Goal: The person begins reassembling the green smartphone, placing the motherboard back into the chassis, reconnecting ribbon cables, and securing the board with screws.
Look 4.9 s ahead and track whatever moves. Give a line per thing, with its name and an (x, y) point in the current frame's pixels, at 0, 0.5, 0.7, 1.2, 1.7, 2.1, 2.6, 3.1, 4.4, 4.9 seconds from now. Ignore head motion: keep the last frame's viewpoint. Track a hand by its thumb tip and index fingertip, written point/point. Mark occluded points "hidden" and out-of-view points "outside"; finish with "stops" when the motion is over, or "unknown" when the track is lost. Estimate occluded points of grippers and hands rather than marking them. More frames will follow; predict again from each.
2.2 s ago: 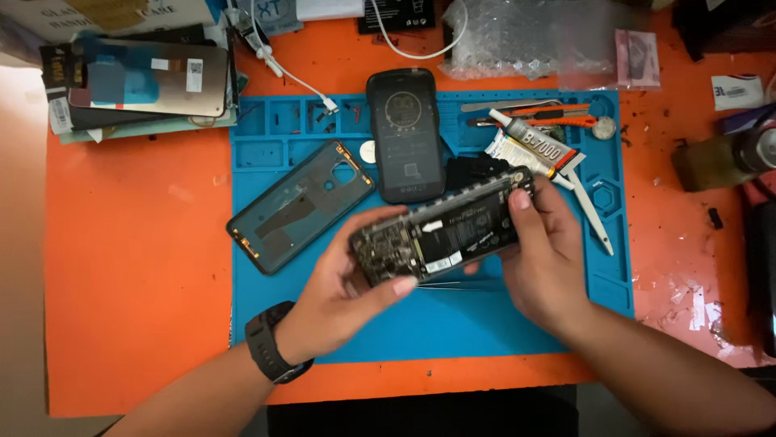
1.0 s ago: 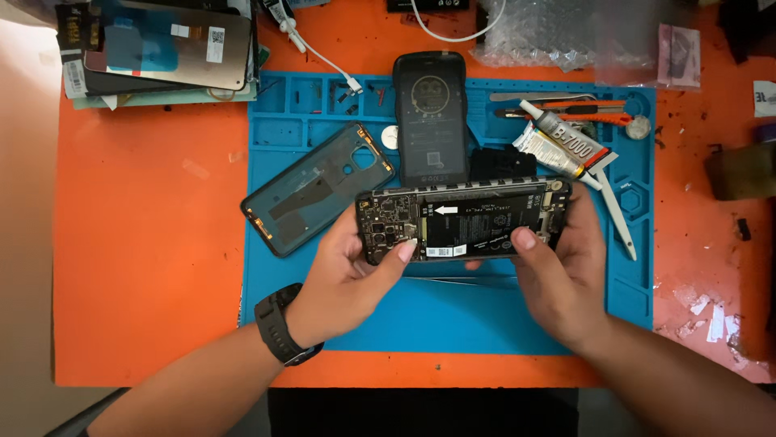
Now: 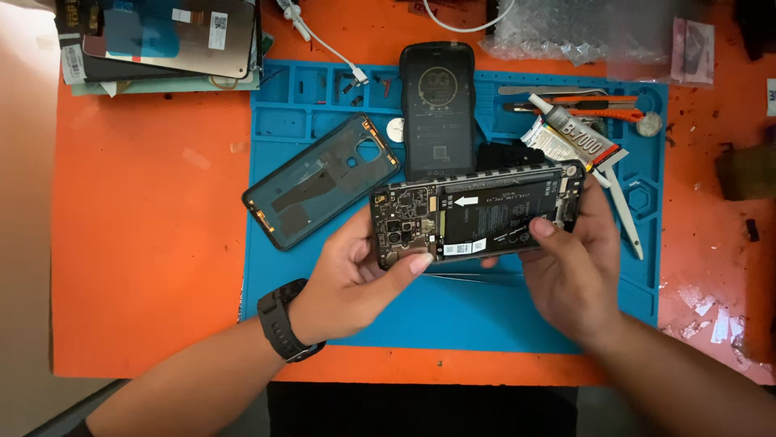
open smartphone chassis with battery: (478, 216) (477, 214) (474, 213) (480, 213) (497, 234) (496, 234) (460, 267) (386, 178) (404, 187) (450, 199)
smartphone motherboard: (404, 222) (401, 220) (399, 219) (400, 223) (417, 236) (418, 235) (411, 321) (406, 249) (439, 250) (523, 207)
left hand: (419, 261)/(420, 200) (416, 255)/(419, 201) (416, 253)/(416, 202) (421, 260)/(415, 199) (443, 266)/(447, 233) (440, 267)/(440, 251) (439, 295)/(464, 219) (402, 221)/(408, 159) (410, 245)/(392, 159) (404, 228)/(395, 166)
right hand: (535, 220)/(548, 157) (531, 223)/(545, 163) (527, 224)/(543, 164) (561, 242)/(552, 171) (575, 252)/(550, 230) (562, 244)/(552, 235) (497, 246)/(488, 192) (466, 285)/(481, 266) (446, 273)/(487, 183) (514, 227)/(561, 167)

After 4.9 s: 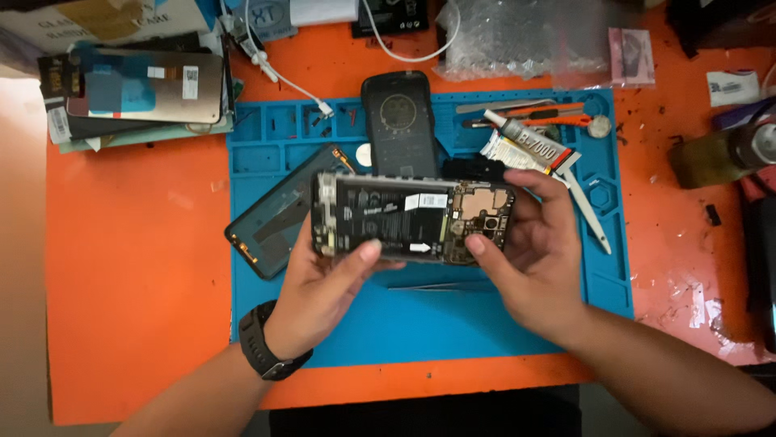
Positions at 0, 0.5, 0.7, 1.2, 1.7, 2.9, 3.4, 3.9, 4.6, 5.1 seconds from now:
open smartphone chassis with battery: (411, 218) (430, 263) (431, 266) (362, 224) (340, 210) (400, 223) (378, 255) (369, 251) (370, 247) (371, 254)
smartphone motherboard: (478, 220) (469, 226) (459, 227) (356, 172) (328, 159) (340, 215) hidden hidden hidden hidden
left hand: (370, 250)/(359, 193) (392, 284)/(377, 272) (418, 293)/(440, 259) (369, 248)/(359, 183) (353, 235)/(336, 169) (365, 277)/(289, 153) (371, 255)/(385, 207) (378, 248)/(381, 212) (373, 246)/(378, 208) (376, 251)/(383, 213)
right hand: (472, 239)/(508, 180) (483, 242)/(522, 186) (504, 235)/(507, 176) (487, 233)/(492, 181) (457, 244)/(460, 222) (469, 227)/(456, 187) (429, 305)/(428, 196) (432, 284)/(423, 196) (436, 284)/(429, 193) (422, 300)/(420, 188)

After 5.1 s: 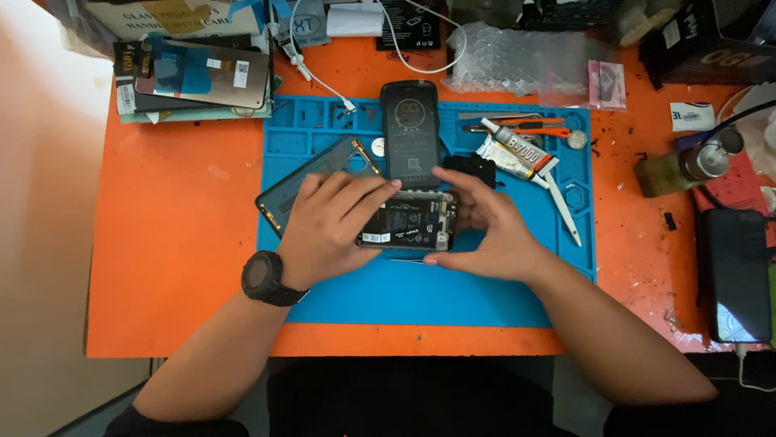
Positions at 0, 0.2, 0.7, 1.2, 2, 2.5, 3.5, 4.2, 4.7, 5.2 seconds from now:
open smartphone chassis with battery: (384, 220) (396, 226) (398, 209) (404, 223) (413, 233) (415, 235) (416, 236) (415, 233) (415, 237) (416, 242)
smartphone motherboard: hidden hidden (368, 172) (407, 187) (417, 198) (419, 197) (420, 199) (418, 197) (421, 201) (415, 206)
left hand: (387, 221)/(397, 186) (399, 228)/(402, 189) (387, 209)/(357, 152) (413, 217)/(384, 175) (418, 229)/(394, 184) (421, 227)/(399, 182) (423, 231)/(405, 186) (423, 231)/(409, 187) (424, 234)/(412, 191) (418, 240)/(410, 193)
right hand: (423, 261)/(428, 169) (435, 237)/(428, 193) (418, 271)/(448, 219) (436, 226)/(433, 207) (450, 215)/(436, 214) (450, 213)/(440, 213) (451, 214)/(439, 218) (454, 216)/(440, 215) (427, 226)/(413, 218) (421, 218)/(415, 225)

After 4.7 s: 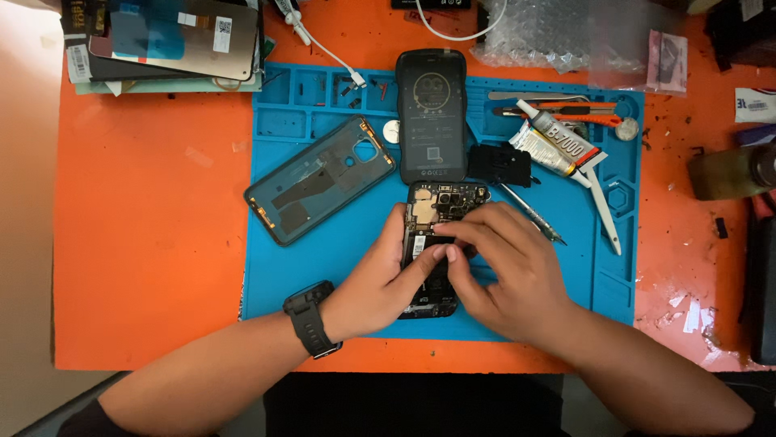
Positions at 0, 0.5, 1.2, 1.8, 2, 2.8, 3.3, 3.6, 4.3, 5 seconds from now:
open smartphone chassis with battery: (436, 249) (435, 252) (432, 252) (425, 238) (424, 237) (429, 243) (427, 242) (423, 239) (381, 207) (371, 211)
smartphone motherboard: (445, 205) (435, 209) (435, 205) (428, 194) (426, 194) (434, 203) (433, 203) (428, 199) (370, 163) (353, 168)
left hand: (450, 248)/(432, 191) (439, 251)/(429, 192) (434, 256)/(433, 203) (418, 229)/(425, 177) (418, 231)/(423, 179) (426, 243)/(433, 194) (422, 255)/(430, 190) (421, 252)/(423, 185) (391, 214)/(383, 161) (371, 199)/(366, 152)
right hand: (454, 240)/(436, 228) (447, 229)/(438, 236) (439, 222)/(433, 228) (470, 239)/(485, 215) (454, 249)/(456, 214) (440, 265)/(428, 224) (434, 278)/(428, 239) (453, 249)/(452, 226) (514, 212)/(535, 206) (490, 293)/(490, 288)

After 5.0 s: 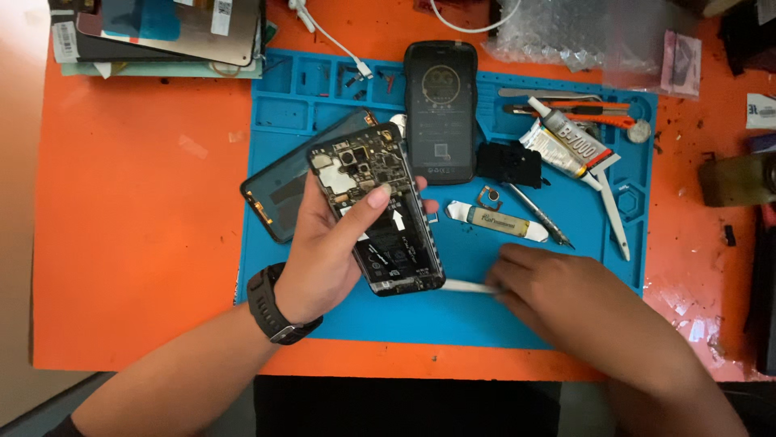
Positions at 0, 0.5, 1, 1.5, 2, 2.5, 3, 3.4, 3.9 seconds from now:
open smartphone chassis with battery: (376, 210) (409, 245) (417, 252) (420, 256) (419, 258) (419, 259) (417, 255) (419, 257) (423, 261)
smartphone motherboard: (359, 164) (405, 208) (415, 214) (419, 220) (423, 222) (423, 224) (417, 220) (422, 223) (427, 228)
long metal tweezers: (475, 288) (636, 233) (565, 233) (564, 237) (560, 249) (559, 246) (567, 256) (571, 262) (584, 237)
left hand: (378, 197)/(372, 147) (425, 234)/(424, 186) (434, 243)/(434, 196) (438, 248)/(436, 208) (439, 248)/(439, 215) (440, 250)/(439, 216) (437, 245)/(436, 211) (438, 248)/(435, 215) (444, 253)/(442, 219)
right hand: (494, 299)/(494, 293) (561, 239)/(572, 229) (508, 231)/(525, 218) (506, 232)/(528, 219) (499, 239)/(526, 233) (502, 245)/(528, 233) (507, 243)/(529, 237) (508, 240)/(536, 236) (525, 238)/(543, 227)

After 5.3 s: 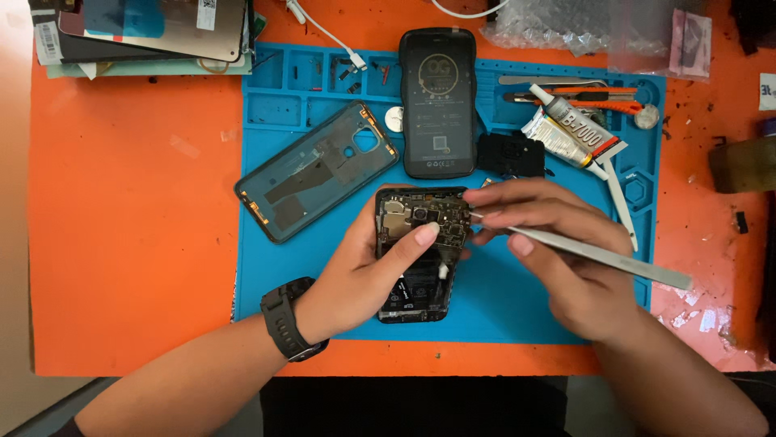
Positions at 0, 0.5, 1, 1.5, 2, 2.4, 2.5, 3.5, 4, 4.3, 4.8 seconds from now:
open smartphone chassis with battery: (418, 255) (423, 256) (426, 256) (430, 259) (422, 254) (396, 227) (393, 221) (403, 285) (410, 285) stops
smartphone motherboard: (424, 220) (429, 229) (434, 230) (444, 226) (462, 214) (420, 186) (410, 180) (333, 131) (350, 143) (357, 147) (437, 191)
long metal tweezers: (582, 250) (587, 266) (594, 259) (598, 262) (623, 240) (650, 244) (559, 234) (464, 259) (477, 235) (456, 242) (455, 251)
left hand: (429, 229)/(436, 199) (442, 249)/(437, 194) (412, 227)/(431, 197) (412, 232)/(437, 207) (437, 236)/(436, 214) (383, 199)/(384, 190) (369, 192)/(369, 174) (289, 148)/(291, 141) (311, 152)/(314, 154) (318, 157)/(321, 155) (402, 206)/(389, 210)
right hand: (515, 237)/(484, 222) (475, 238)/(505, 244) (478, 237)/(520, 246) (483, 232)/(538, 250) (507, 213)/(554, 237) (570, 190)/(536, 204) (502, 210)/(485, 198) (457, 271)/(429, 245) (473, 245)/(455, 224) (450, 251)/(429, 217) (485, 229)/(487, 190)

